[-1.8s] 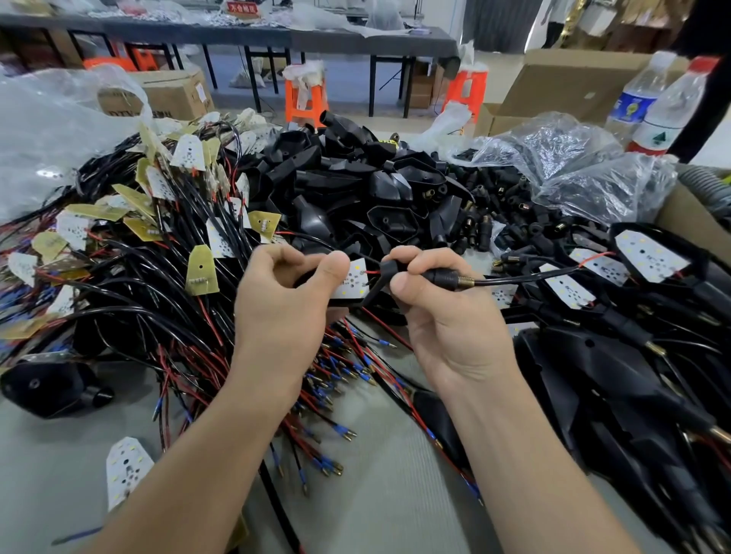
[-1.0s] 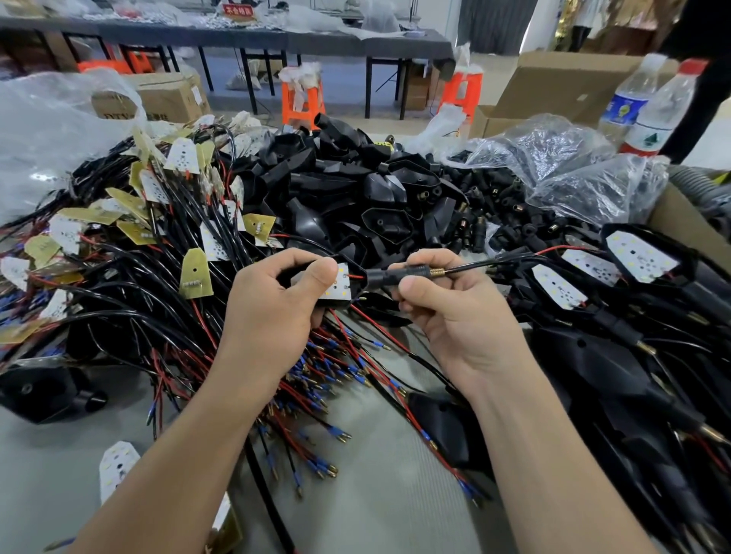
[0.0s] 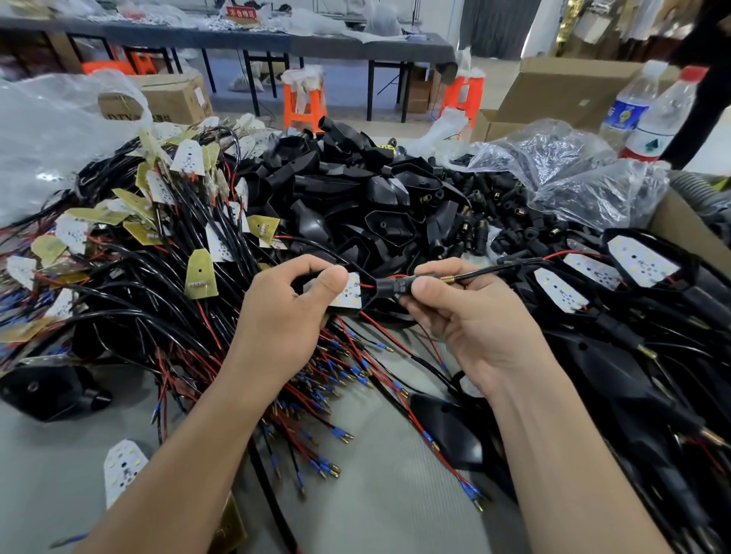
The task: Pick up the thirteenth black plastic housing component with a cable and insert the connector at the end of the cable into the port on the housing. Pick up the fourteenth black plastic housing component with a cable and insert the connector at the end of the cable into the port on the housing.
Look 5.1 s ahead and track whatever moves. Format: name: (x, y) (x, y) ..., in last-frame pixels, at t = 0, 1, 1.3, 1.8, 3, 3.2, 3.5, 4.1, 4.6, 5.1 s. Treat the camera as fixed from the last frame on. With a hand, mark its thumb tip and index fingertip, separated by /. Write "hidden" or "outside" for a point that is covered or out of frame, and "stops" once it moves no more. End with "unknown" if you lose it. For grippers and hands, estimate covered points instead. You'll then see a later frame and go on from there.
black housing assembled with LED board and cable: (361, 291) (312, 247) (333, 235) (654, 259) (639, 269) stops
black plastic housing shell: hidden hidden hidden hidden hidden hidden hidden (275, 229) (266, 240) (289, 255)
LED board with black cable: hidden (320, 286) (320, 286) (320, 286) (320, 286) (320, 286) (320, 286) (320, 286) (308, 287) (425, 268)
left hand: (338, 264)/(346, 281) (278, 236)/(284, 254) (294, 221)/(316, 233) (623, 271)/(605, 213) (324, 268)/(290, 222) (322, 271)/(295, 227) (299, 263)/(304, 247) (266, 231)/(284, 207) (244, 234)/(269, 209) (268, 246)/(302, 212)
right hand: (410, 289)/(420, 275) (394, 232)/(397, 190) (414, 187)/(426, 210) outside (345, 269)/(357, 224) (363, 251)/(363, 208) (381, 235)/(353, 226) (343, 241)/(331, 244) (328, 315)/(333, 306) (393, 182)/(371, 183)

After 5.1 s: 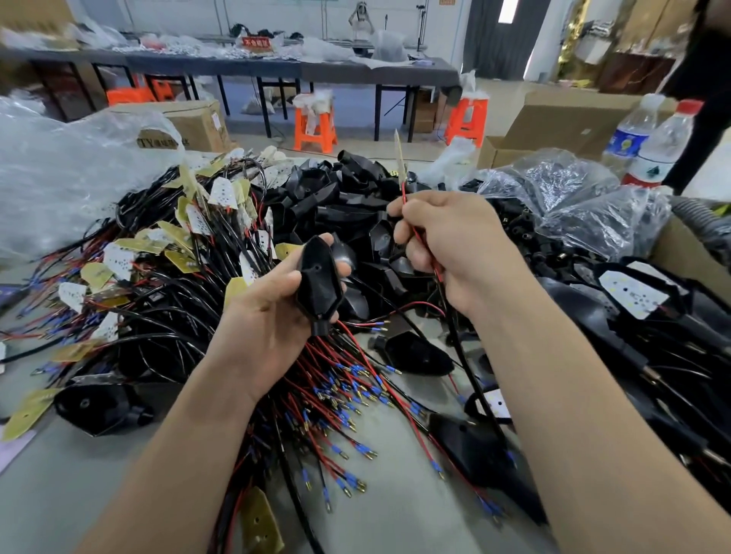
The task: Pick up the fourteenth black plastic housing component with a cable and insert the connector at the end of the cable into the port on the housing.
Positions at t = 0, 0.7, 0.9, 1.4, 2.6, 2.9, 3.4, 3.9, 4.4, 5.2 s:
black plastic housing shell: (319, 282) (337, 295) (365, 336) (340, 305) (378, 327) (375, 323) (373, 334) (383, 332) (373, 319) (386, 339)
LED board with black cable: (443, 295) (442, 296) (410, 283) (355, 265) (443, 232) (446, 215) (466, 240) (481, 240) (465, 249) (435, 275)
left hand: (300, 275)/(329, 243) (338, 300)/(358, 254) (375, 296)/(401, 300) (369, 306)/(373, 293) (387, 354)/(398, 344) (398, 329)/(399, 334) (365, 316)/(399, 308) (374, 308)/(404, 300) (362, 298)/(388, 287) (384, 297)/(421, 319)
right hand: (412, 217)/(393, 218) (422, 202)/(405, 200) (408, 184)/(400, 176) (374, 288)/(362, 302) (432, 253)/(429, 240) (433, 254)/(427, 244) (433, 275)/(442, 265) (444, 269)/(456, 262) (431, 278)/(440, 272) (389, 308)/(397, 304)

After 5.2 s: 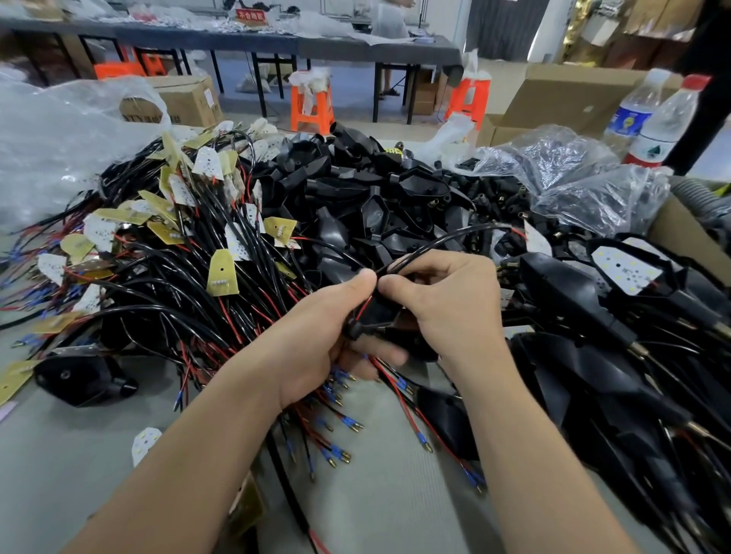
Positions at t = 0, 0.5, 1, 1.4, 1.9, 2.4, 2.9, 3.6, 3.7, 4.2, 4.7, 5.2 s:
black plastic housing shell: (375, 313) (436, 269) (426, 268) (453, 280) (370, 291) (374, 306) (416, 295) (429, 286) (426, 288) (387, 288) (410, 291) (428, 286)
LED board with black cable: (425, 248) (374, 276) (348, 274) (371, 242) (401, 284) (398, 299) (394, 299) (406, 287) (401, 285) (383, 301) (395, 298) (371, 238)
left hand: (373, 271)/(411, 293) (332, 286)/(306, 308) (293, 276)/(273, 274) (274, 241)/(286, 222) (359, 303)/(360, 262) (364, 311)/(373, 285) (363, 303)/(377, 278) (357, 288)/(367, 278) (354, 285)/(364, 277) (367, 301)/(368, 274) (375, 300)/(382, 271) (324, 240)/(333, 287)
right hand: (378, 282)/(386, 278) (443, 261)/(445, 257) (439, 269)/(470, 238) (464, 242)/(464, 248) (389, 282)/(396, 294) (379, 302)/(401, 326) (413, 281)/(413, 263) (401, 301)/(406, 274) (391, 312)/(400, 286) (376, 313)/(393, 302) (397, 290)/(409, 275) (416, 272)/(409, 286)

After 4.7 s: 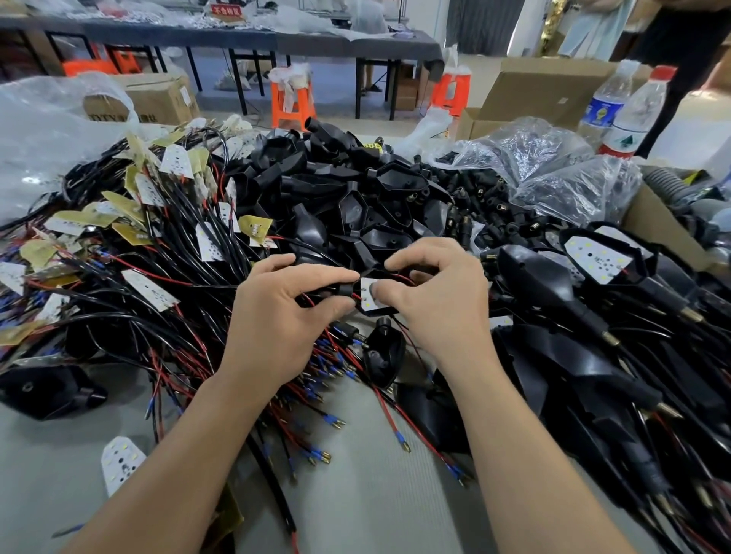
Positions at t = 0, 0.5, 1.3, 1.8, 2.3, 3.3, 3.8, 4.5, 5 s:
black plastic housing shell: (386, 286) (405, 280) (318, 463) (314, 473) (316, 516) (314, 509) (313, 503) (313, 502) (318, 499)
LED board with black cable: (371, 294) (346, 233) (389, 332) (403, 322) (341, 375) (324, 393) (309, 406) (306, 413) (322, 393)
black connector stem with brass tip: hidden hidden hidden hidden hidden (390, 273) (395, 257) (369, 279) (372, 270)
left hand: (352, 297)/(357, 267) (294, 237)/(308, 285) (399, 346)/(379, 385) (395, 329)/(397, 365) (333, 269)/(339, 271) (319, 281)/(327, 278) (326, 284)/(342, 270) (343, 292)/(353, 277) (351, 298)/(348, 303)
right hand: (373, 286)/(385, 269) (392, 266)/(386, 281) (410, 253)/(394, 253) (413, 256)/(403, 262) (349, 293)/(345, 306) (386, 266)/(386, 265) (408, 259)/(401, 250) (379, 273)/(371, 268) (379, 267)/(382, 267)

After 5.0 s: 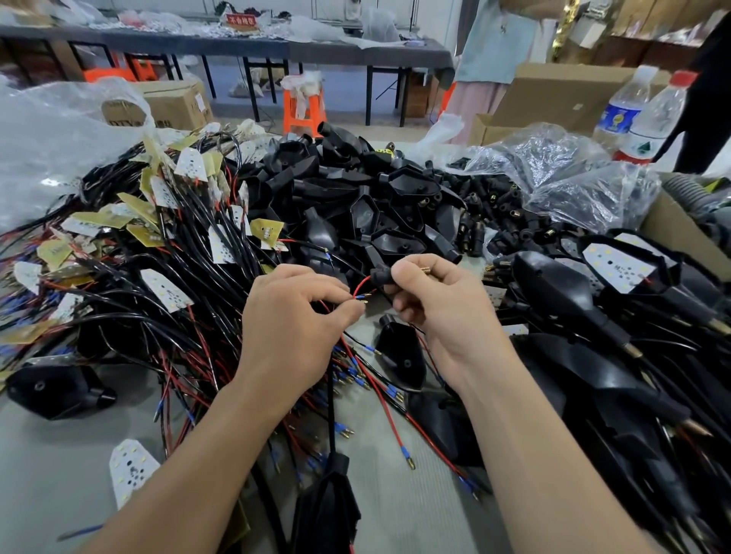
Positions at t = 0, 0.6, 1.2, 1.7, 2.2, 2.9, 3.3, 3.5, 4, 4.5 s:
black plastic housing shell: (327, 509) (328, 507) (327, 495) (329, 498) (328, 496) (331, 489) (336, 498) (337, 497) (337, 500) (346, 504)
LED board with black cable: (331, 400) (342, 388) (340, 382) (348, 381) (366, 377) (369, 366) (363, 372) (368, 374) (369, 380) (393, 386)
black connector stem with brass tip: (384, 275) (398, 276) (391, 286) (395, 289) (400, 288) (407, 283) (397, 287) (402, 284) (389, 286) (396, 283)
left hand: (362, 303)/(359, 308) (362, 300)/(361, 304) (351, 272)/(361, 292) (323, 292)/(360, 273) (334, 262)/(343, 236) (350, 290)/(366, 291) (345, 291)/(360, 298) (346, 287)/(363, 293) (368, 298)/(365, 274) (364, 309)/(368, 317)
right hand: (391, 272)/(394, 272) (405, 261)/(398, 267) (407, 265)/(377, 272) (415, 273)/(389, 277) (418, 276)/(395, 276) (429, 269)/(403, 270) (420, 272)/(392, 275) (421, 273)/(395, 272) (409, 267)/(386, 273) (411, 257)/(396, 264)

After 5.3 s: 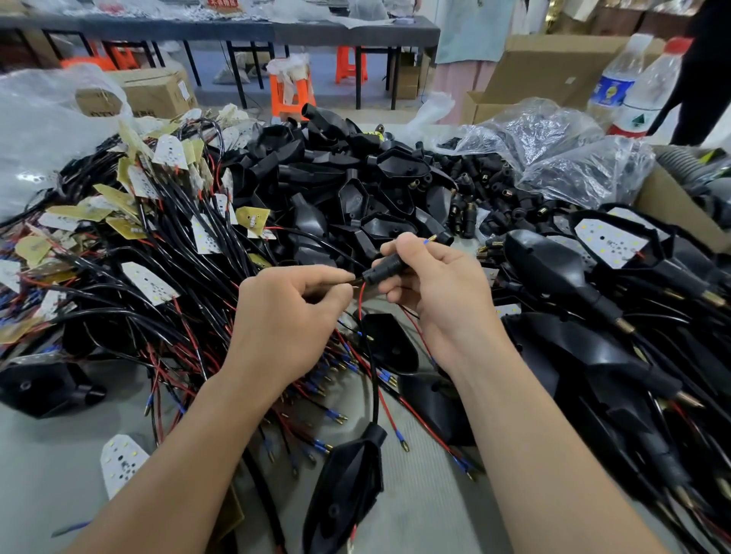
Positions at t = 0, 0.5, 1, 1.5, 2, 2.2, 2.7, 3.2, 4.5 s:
black plastic housing shell: (345, 489) (357, 492) (335, 489) (322, 479) (330, 430) (321, 440) (324, 389) (345, 292) (333, 292)
LED board with black cable: (373, 371) (385, 372) (366, 369) (351, 375) (345, 317) (352, 329) (410, 254) (455, 234) (454, 243)
black connector stem with brass tip: (384, 270) (367, 281) (404, 295) (392, 322) (354, 267) (364, 280) (384, 303) (407, 261) (393, 267)
left hand: (347, 285)/(357, 273) (369, 302)/(353, 247) (394, 308)/(397, 318) (379, 349)/(363, 351) (354, 290)/(368, 306) (357, 300)/(374, 317) (374, 322)/(381, 346) (373, 330)/(363, 269) (318, 269)/(327, 268)
right hand: (396, 241)/(381, 256) (376, 250)/(355, 262) (452, 218)/(407, 238) (490, 219)/(445, 245) (416, 216)/(395, 233) (377, 245)/(354, 253) (413, 227)/(396, 248) (401, 239)/(407, 252) (395, 221)/(413, 281)

